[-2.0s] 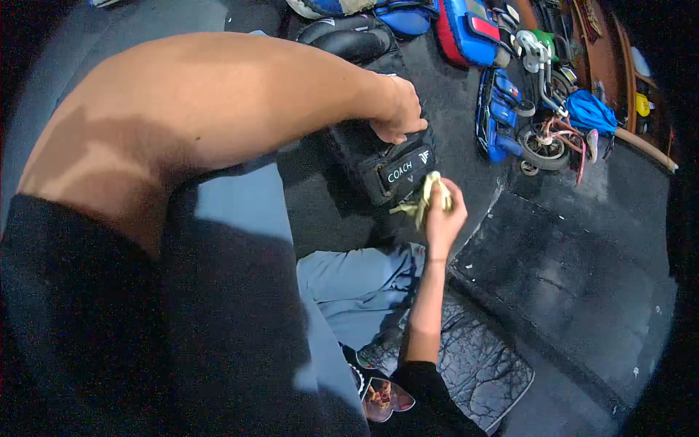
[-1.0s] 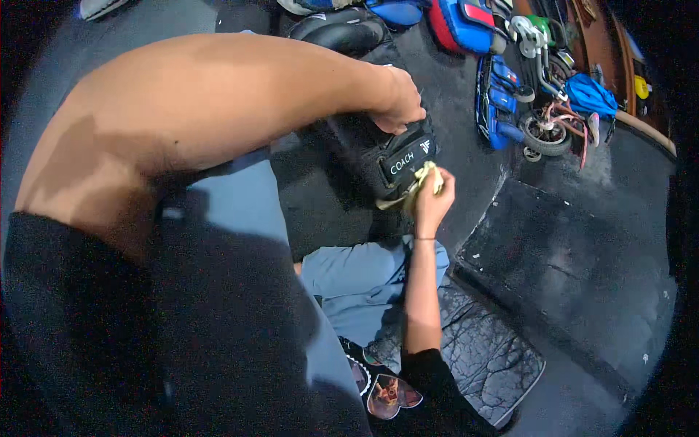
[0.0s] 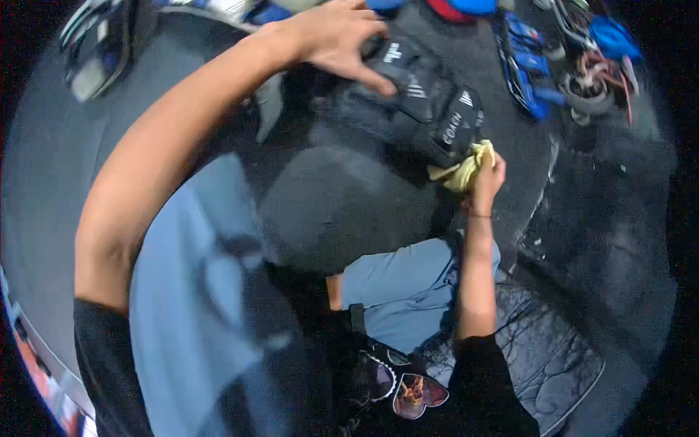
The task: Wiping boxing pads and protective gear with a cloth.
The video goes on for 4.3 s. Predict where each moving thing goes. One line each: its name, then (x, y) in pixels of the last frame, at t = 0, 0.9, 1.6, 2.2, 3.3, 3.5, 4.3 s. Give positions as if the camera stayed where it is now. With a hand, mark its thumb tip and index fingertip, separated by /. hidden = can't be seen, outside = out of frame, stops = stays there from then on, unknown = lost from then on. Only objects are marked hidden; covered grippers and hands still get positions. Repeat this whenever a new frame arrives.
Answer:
black COACH kick pad: (399, 93) (378, 178) (360, 168) (368, 171) (352, 158) (358, 155) (362, 154)
yellow cloth: (465, 169) (460, 136) (469, 147) (425, 201) (411, 195) (433, 146) (433, 160)
left hand: (380, 91)/(370, 30) (459, 176)/(447, 135) (398, 102)/(371, 75) (407, 112)/(364, 89) (382, 85)/(337, 72) (388, 84)/(340, 72) (390, 88)/(343, 81)
right hand: (481, 148)/(478, 145) (479, 127)/(473, 121) (464, 143)/(477, 138) (422, 200)/(427, 183) (406, 184)/(412, 173) (433, 125)/(440, 121) (433, 137)/(440, 132)

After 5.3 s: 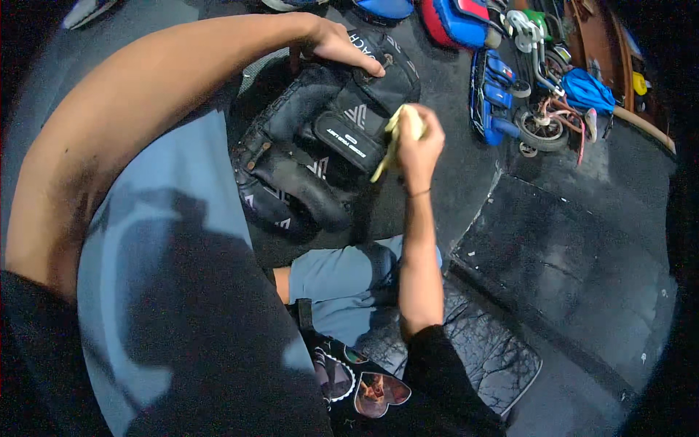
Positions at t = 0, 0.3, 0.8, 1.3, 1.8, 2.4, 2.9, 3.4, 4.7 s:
yellow cloth: (402, 131) (403, 124) (412, 130) (377, 187) (415, 102) (385, 172) (351, 193) (378, 185) (387, 186)
left hand: (383, 77)/(330, 61) (382, 74)/(327, 62) (378, 75)/(330, 62) (376, 63)/(324, 53) (369, 89)/(365, 69) (378, 61)/(334, 58) (376, 79)/(338, 67) (370, 85)/(340, 72) (386, 85)/(356, 71)
right hand: (405, 112)/(409, 110) (405, 116)/(408, 113) (416, 115)/(421, 115) (375, 169)/(373, 160) (421, 87)/(422, 87) (386, 161)/(388, 157) (357, 202)/(349, 187) (389, 192)/(385, 179) (381, 176)/(384, 165)

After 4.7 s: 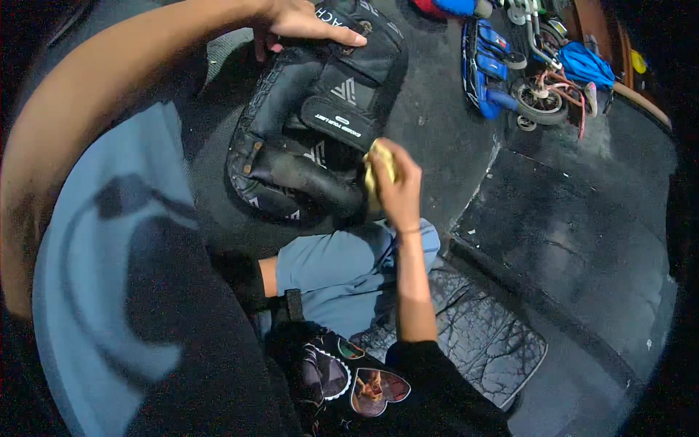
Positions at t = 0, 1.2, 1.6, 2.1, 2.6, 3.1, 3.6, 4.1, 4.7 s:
black COACH kick pad: (317, 115) hidden (317, 117) (319, 114) (319, 115) (320, 114) (320, 117) (321, 101) (356, 104)
yellow cloth: (379, 166) (377, 170) (417, 60) (373, 172) (399, 84) (396, 127) (395, 141) (392, 134) (373, 191)
right hand: (372, 156)/(375, 144) (374, 156)/(375, 150) (419, 42)/(424, 42) (367, 160)/(371, 153) (408, 70)/(411, 70) (385, 114)/(390, 108) (387, 127)/(388, 118) (387, 122)/(391, 112) (375, 182)/(378, 163)

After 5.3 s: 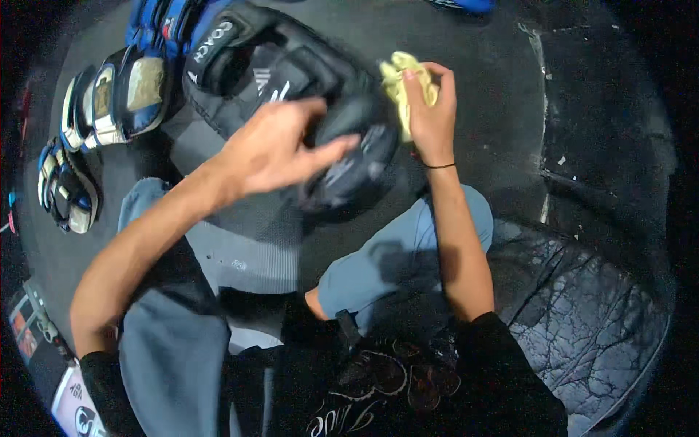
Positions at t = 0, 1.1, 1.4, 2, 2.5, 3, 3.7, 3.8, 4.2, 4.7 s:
black COACH kick pad: (293, 101) (292, 90) (321, 109) (303, 114) (304, 117) (306, 110) (310, 91) (307, 89) (313, 88) (303, 95)
yellow cloth: (406, 87) (376, 164) (391, 136) (385, 179) (359, 200) (349, 179) (389, 72) (316, 145) (381, 76) (421, 55)
left hand: (344, 158)/(315, 137) (367, 104)/(347, 52) (374, 101)/(347, 41) (360, 102)/(332, 46) (353, 110)/(322, 38) (359, 108)/(329, 27) (343, 76)/(334, 33) (340, 74)/(331, 30) (342, 74)/(333, 29) (340, 77)/(330, 33)
right hand: (409, 74)/(420, 68) (376, 152)/(382, 140) (381, 125)/(388, 112) (371, 150)/(381, 142) (365, 164)/(374, 159) (356, 157)/(369, 146) (367, 82)/(382, 67) (323, 140)/(329, 124) (376, 83)/(385, 64) (410, 60)/(417, 42)

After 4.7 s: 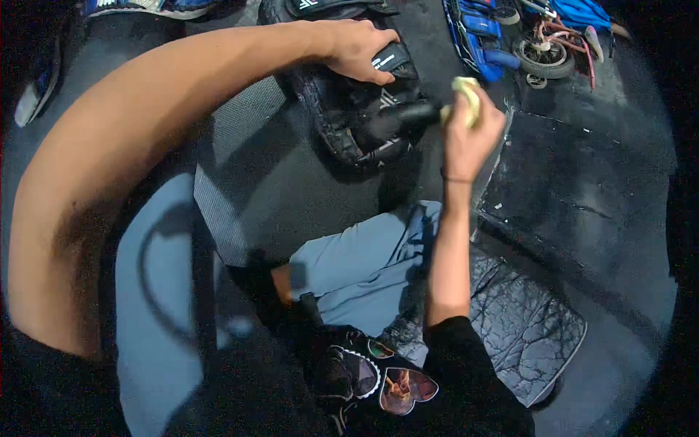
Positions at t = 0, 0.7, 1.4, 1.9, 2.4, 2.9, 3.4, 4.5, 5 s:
black COACH kick pad: (344, 76) (350, 74) (350, 79) (356, 76) (347, 75) (355, 78) (285, 119) (299, 93) (306, 78)
yellow cloth: (465, 101) (445, 117) (428, 100) (298, 184) (338, 155) (331, 196) (407, 150) (352, 166) (336, 132)
left hand: (392, 81)/(396, 41) (397, 81)/(396, 42) (394, 83)/(392, 42) (395, 76)/(389, 42) (395, 77)/(390, 49) (338, 20)/outside (357, 101)/(273, 123) (368, 72)/(316, 83) (360, 72)/(319, 44)
right hand: (457, 100)/(466, 90) (462, 111)/(459, 107) (420, 108)/(426, 103) (293, 191)/(297, 178) (334, 165)/(343, 145) (349, 177)/(341, 173) (429, 120)/(411, 126) (359, 146)/(369, 134) (334, 148)/(363, 135)

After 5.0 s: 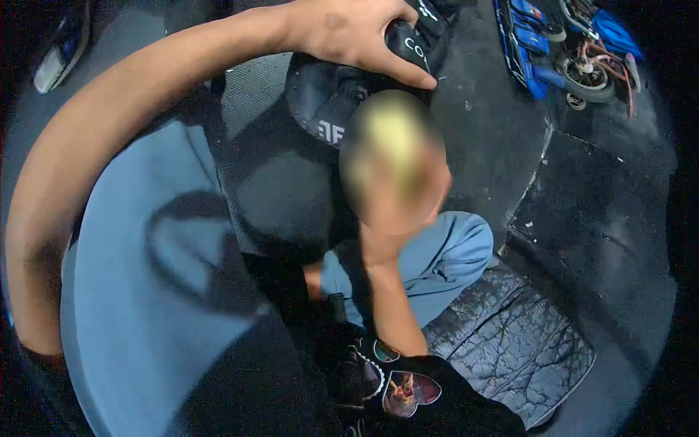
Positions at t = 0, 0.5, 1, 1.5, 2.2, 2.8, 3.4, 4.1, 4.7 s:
black COACH kick pad: (366, 74) (366, 59) (365, 47) (370, 39) (366, 56) (372, 56) (355, 66) (347, 84) (349, 85)
yellow cloth: (390, 137) (357, 84) (377, 119) (355, 135) (347, 168) (346, 212) (409, 60) (340, 195) (341, 60)
left hand: (428, 78)/(380, 39) (413, 70)/(366, 36) (380, 57)/(341, 22) (370, 61)/(347, 19) (368, 51)/(337, 23) (347, 29)/(344, 38) (326, 40)/(322, 11) (326, 39)/(302, 21) (328, 44)/(318, 30)
right hand: (385, 153)/(418, 143) (349, 99)/(359, 74) (375, 162)/(374, 120) (346, 181)/(344, 132) (358, 208)/(348, 161) (379, 223)/(369, 175) (429, 94)/(410, 67) (351, 183)/(355, 162) (354, 90)/(353, 71)

